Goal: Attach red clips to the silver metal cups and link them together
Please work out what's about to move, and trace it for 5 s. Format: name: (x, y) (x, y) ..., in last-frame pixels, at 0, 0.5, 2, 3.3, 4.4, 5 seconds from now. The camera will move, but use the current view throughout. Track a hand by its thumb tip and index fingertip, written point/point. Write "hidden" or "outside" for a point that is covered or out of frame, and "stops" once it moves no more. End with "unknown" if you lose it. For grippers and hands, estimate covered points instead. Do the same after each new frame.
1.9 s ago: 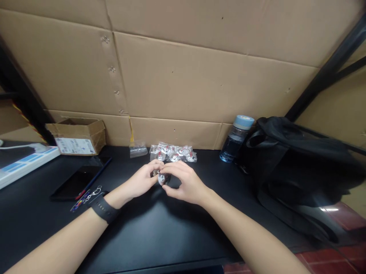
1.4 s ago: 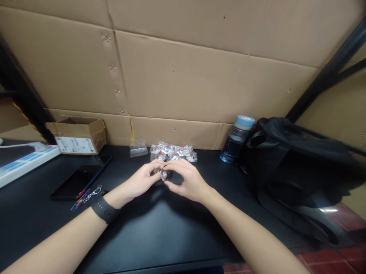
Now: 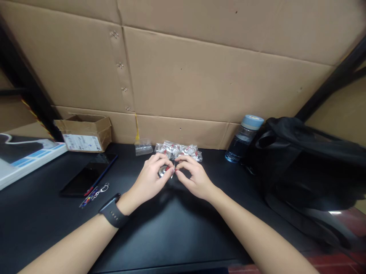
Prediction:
silver metal cup with red clip: (164, 171) (164, 175) (166, 177) (173, 171) (177, 172) (177, 172)
silver metal cup with red clip: (176, 167) (176, 174) (180, 179) (175, 171) (180, 172) (180, 172)
left hand: (172, 167)/(173, 169) (176, 174)/(178, 171) (164, 173)/(172, 165) (174, 168)/(171, 162) (157, 167)/(153, 161) (152, 166)/(155, 161)
right hand: (178, 172)/(176, 173) (179, 172)/(178, 174) (181, 178)/(178, 178) (176, 169)/(171, 161) (176, 179)/(172, 168) (177, 181)/(171, 169)

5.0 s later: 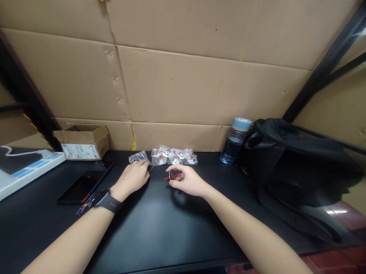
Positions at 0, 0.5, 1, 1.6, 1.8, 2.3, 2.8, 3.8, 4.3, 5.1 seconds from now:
silver metal cup with red clip: (171, 176) (173, 175) (178, 175) (177, 181) (176, 181) (181, 183) (178, 182) (174, 183) stops
silver metal cup with red clip: (174, 176) (176, 176) (181, 177) (180, 181) (178, 182) (183, 184) (180, 182) (179, 183) stops
small clear plastic bag: (139, 158) (154, 175) (166, 179) (165, 181) (165, 182) (166, 180) stops
left hand: (148, 171)/(151, 166) (158, 182)/(161, 175) (167, 196)/(177, 189) (166, 197)/(176, 192) (167, 197)/(176, 192) (168, 195)/(174, 190) (167, 196)/(172, 192) (171, 190)/(172, 195) (170, 192)/(168, 199) (169, 197)/(172, 200)
right hand: (171, 185)/(166, 173) (174, 183)/(168, 173) (179, 183)/(174, 172) (176, 188)/(175, 179) (176, 189)/(175, 182) (180, 192)/(178, 187) (177, 189)/(173, 184) (177, 187)/(173, 187) (172, 185)/(173, 183) (174, 189)/(171, 179)

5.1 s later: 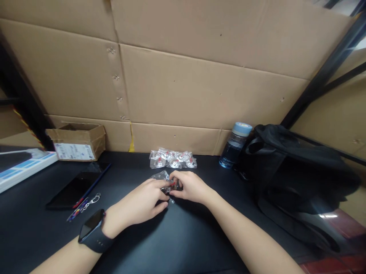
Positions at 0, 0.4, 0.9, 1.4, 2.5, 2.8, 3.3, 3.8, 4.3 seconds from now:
silver metal cup with red clip: (173, 184) (173, 182) (173, 184) (172, 181) (169, 180) (169, 177) (169, 182) (170, 183) (168, 179)
small clear plastic bag: (164, 183) (164, 183) (167, 188) (170, 191) (170, 183) (168, 175) (169, 182) (169, 183) (168, 179)
left hand: (168, 202)/(170, 205) (168, 204)/(169, 206) (167, 208)/(168, 213) (166, 209)/(171, 212) (162, 184)/(163, 186) (162, 180)/(161, 179) (161, 183)/(165, 179) (167, 187)/(169, 182) (162, 182)/(167, 172)
right hand: (173, 193)/(170, 182) (171, 188)/(170, 182) (169, 192)/(166, 183) (171, 188)/(166, 176) (176, 181)/(176, 182) (177, 177)/(178, 180) (177, 184)/(171, 176) (174, 188)/(170, 181) (174, 181)/(170, 175)

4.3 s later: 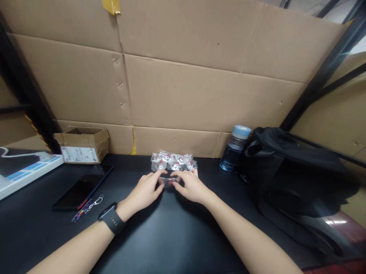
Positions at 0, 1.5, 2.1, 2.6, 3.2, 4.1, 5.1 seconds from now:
silver metal cup with red clip: (169, 181) (167, 180) (160, 172) (155, 166) (157, 165) (154, 174) (154, 174)
small clear plastic bag: (169, 181) (167, 180) (167, 181) (155, 166) (157, 165) (154, 174) (154, 174)
left hand: (163, 184)/(168, 174) (163, 179)/(165, 172) (166, 193)/(176, 187) (154, 184)/(161, 176) (159, 185)/(162, 168) (156, 184)/(149, 165) (155, 179)/(151, 165)
right hand: (174, 183)/(170, 177) (175, 184)/(172, 166) (179, 180)/(175, 167) (179, 182)/(175, 169) (177, 190)/(173, 184) (183, 177)/(185, 163) (186, 183)/(183, 172)

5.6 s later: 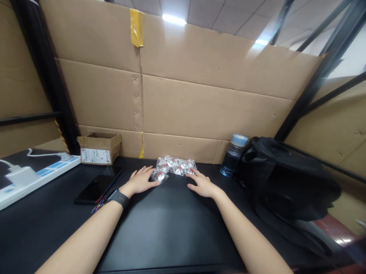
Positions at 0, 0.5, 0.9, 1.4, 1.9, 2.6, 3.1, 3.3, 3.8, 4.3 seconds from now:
silver metal cup with red clip: (160, 177) (160, 177) (160, 177) (160, 177) (160, 177) (160, 177) (161, 178) (164, 182) (171, 185) (171, 191)
small clear plastic bag: (160, 177) (160, 177) (160, 177) (160, 177) (160, 177) (160, 177) (162, 178) (165, 182) (173, 185) (171, 191)
clear packet of silver cups: (190, 171) (190, 171) (190, 171) (190, 171) (190, 171) (190, 171) (191, 177) (189, 180) (184, 185) (180, 189)
left hand: (160, 182)/(156, 169) (161, 181)/(156, 169) (160, 181)/(156, 169) (160, 181)/(156, 169) (161, 181)/(156, 169) (160, 181)/(156, 169) (155, 182)/(163, 174) (159, 185)/(166, 179) (171, 185)/(170, 185) (172, 183)/(172, 191)
right hand: (189, 186)/(186, 176) (189, 186)/(186, 176) (189, 186)/(186, 177) (189, 186)/(186, 176) (189, 186)/(186, 177) (190, 183)/(187, 173) (193, 180)/(190, 175) (191, 181)/(188, 179) (184, 189)/(180, 180) (180, 190)/(179, 186)

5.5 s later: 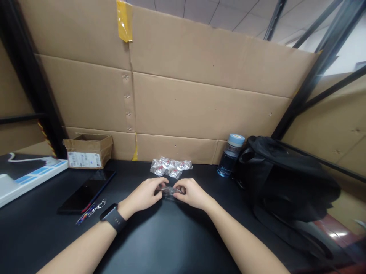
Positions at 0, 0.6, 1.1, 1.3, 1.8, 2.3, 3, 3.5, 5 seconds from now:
silver metal cup with red clip: (166, 192) hidden hidden hidden hidden hidden (165, 198) (167, 208) (167, 208)
small clear plastic bag: (167, 192) (169, 192) (169, 194) (168, 195) (169, 200) (165, 196) (166, 198) (165, 185) (169, 186)
clear packet of silver cups: (175, 191) (175, 192) (177, 194) (176, 195) (177, 194) (175, 193) (176, 189) (178, 180) (184, 163)
left hand: (160, 191)/(169, 183) (168, 191)/(170, 190) (168, 185)/(168, 191) (169, 186)/(166, 194) (170, 197)/(173, 194) (166, 181)/(166, 185) (168, 182)/(168, 185) (163, 176)/(163, 177) (159, 181)/(170, 176)
right hand: (175, 195)/(173, 192) (175, 194)/(174, 191) (177, 184)/(175, 190) (177, 182)/(176, 190) (176, 184)/(175, 192) (177, 184)/(176, 185) (177, 180)/(177, 181) (183, 175)/(182, 177) (194, 169)/(188, 167)

